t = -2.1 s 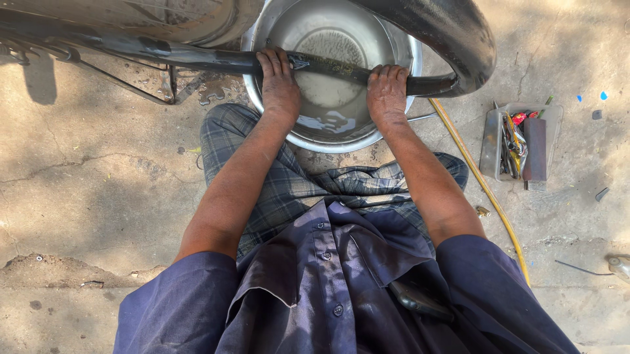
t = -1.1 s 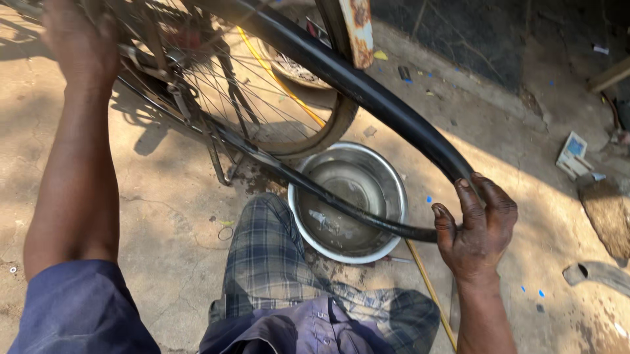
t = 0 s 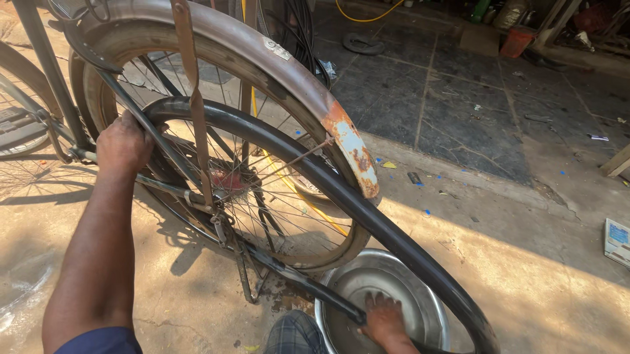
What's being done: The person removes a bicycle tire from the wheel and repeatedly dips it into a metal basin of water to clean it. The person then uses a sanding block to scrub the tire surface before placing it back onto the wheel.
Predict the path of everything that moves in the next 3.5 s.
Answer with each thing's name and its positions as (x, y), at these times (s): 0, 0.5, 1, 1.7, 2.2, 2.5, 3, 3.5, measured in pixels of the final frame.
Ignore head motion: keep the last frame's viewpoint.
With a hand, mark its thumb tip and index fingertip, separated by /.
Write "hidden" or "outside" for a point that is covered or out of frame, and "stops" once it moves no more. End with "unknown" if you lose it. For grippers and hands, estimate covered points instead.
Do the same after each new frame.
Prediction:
black rubber bicycle inner tube: (340, 192) (344, 200) (406, 348) outside outside outside outside (459, 287)
left hand: (162, 126)/(134, 119) (169, 165)/(156, 163) (306, 309)/(305, 286) (337, 328)/(339, 314) (337, 329)/(341, 315) (339, 328)/(341, 316) (336, 331)/(341, 316) (344, 327)/(349, 313)
right hand: (361, 331)/(369, 294) (438, 344)/(444, 337) outside/(437, 350) outside/(422, 342) (412, 346)/(417, 339) (412, 346)/(418, 342) (413, 347)/(419, 342) outside/(429, 342)

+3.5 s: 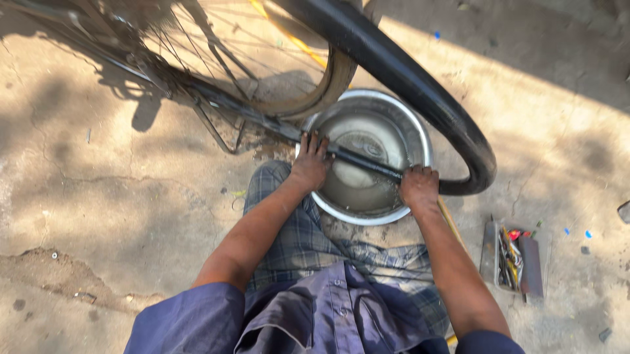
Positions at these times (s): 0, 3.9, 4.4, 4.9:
black rubber bicycle inner tube: (453, 123) (441, 196) stops
left hand: (327, 168)/(333, 155) (331, 156)/(331, 155) stops

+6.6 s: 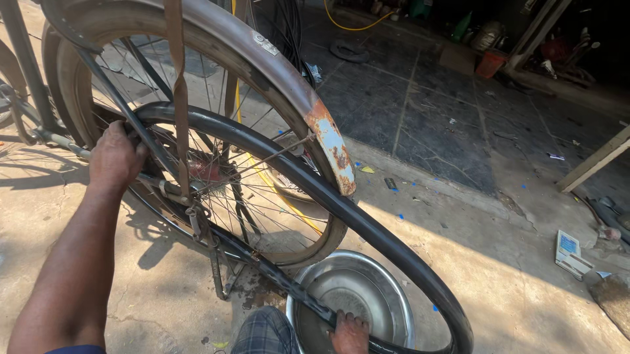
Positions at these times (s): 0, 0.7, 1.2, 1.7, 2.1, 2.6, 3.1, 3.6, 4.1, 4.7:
black rubber bicycle inner tube: (340, 206) (339, 210) (372, 338) (369, 344) outside outside outside outside outside (412, 248)
left hand: (150, 140)/(122, 119) (150, 157)/(130, 154) unknown
right hand: (330, 334)/(342, 311) (370, 349)/(380, 331) outside/(401, 349) outside/(397, 345) (383, 349)/(388, 343) (378, 351)/(386, 339) (376, 349)/(383, 337) (376, 344)/(381, 334) outside/(396, 345) outside

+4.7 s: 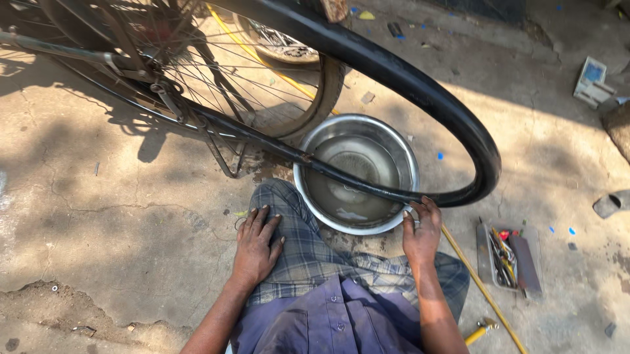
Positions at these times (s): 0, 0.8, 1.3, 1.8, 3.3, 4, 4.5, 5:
black rubber bicycle inner tube: (423, 93) (349, 78) (281, 138) (286, 154) (263, 102) (307, 177) (421, 174) (430, 100)
left hand: (281, 240)/(277, 216) (282, 235)/(277, 211) (279, 234)/(270, 209) (306, 169)/(298, 163) (199, 68)/(176, 55) (288, 155)/(280, 140) (252, 142)/(246, 144) (273, 132)/(267, 122)
right hand: (406, 214)/(413, 204) (402, 173)/(392, 165) (293, 226)/(315, 203) (295, 231)/(316, 206) (324, 268)/(327, 245) (360, 300)/(361, 269) (481, 275)/(467, 241) (507, 229)/(493, 228)

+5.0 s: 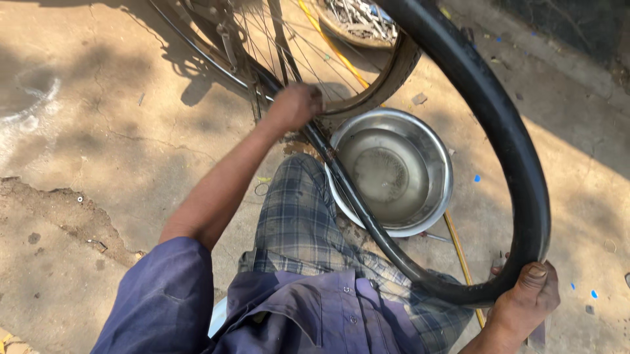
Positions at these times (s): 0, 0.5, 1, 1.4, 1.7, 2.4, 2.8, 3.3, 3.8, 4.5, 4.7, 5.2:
black rubber bicycle inner tube: (497, 113) (465, 88) (475, 110) (473, 123) (442, 141) (429, 164) (432, 165) (459, 169) (511, 241) (516, 228) (522, 224) (525, 224)
left hand: (321, 106)/(317, 95) (341, 151)/(341, 146) (334, 162)/(332, 142) (331, 147)/(329, 143) (331, 149)/(327, 145) (316, 149)/(300, 142) (317, 152)/(308, 135) (323, 160)/(318, 138) (325, 155)/(319, 151) (327, 152)/(319, 149) (325, 151)/(323, 149) (328, 147)/(323, 146)
right hand: (540, 267)/(521, 264) (524, 257)/(515, 250) (519, 259)/(510, 251) (514, 259)/(508, 248) (496, 262)/(501, 255) (487, 266)/(492, 250) (494, 271)/(494, 249) (503, 268)/(505, 259) (520, 281)/(514, 262) stops

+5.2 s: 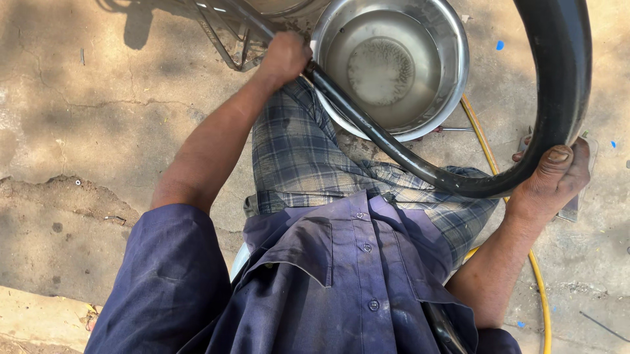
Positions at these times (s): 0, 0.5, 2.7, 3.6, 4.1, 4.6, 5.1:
black rubber bicycle inner tube: (563, 84) (523, 82) outside (127, 18) outside outside (286, 97)
left hand: (312, 50)/(306, 50) (348, 51)/(331, 20) outside outside unknown
right hand: (559, 155)/(546, 139) (520, 145)/(510, 139) (275, 102)/(269, 103) (220, 112)/(205, 77) (286, 120)/(280, 116) (258, 124)/(240, 70) (298, 157)/(277, 156)

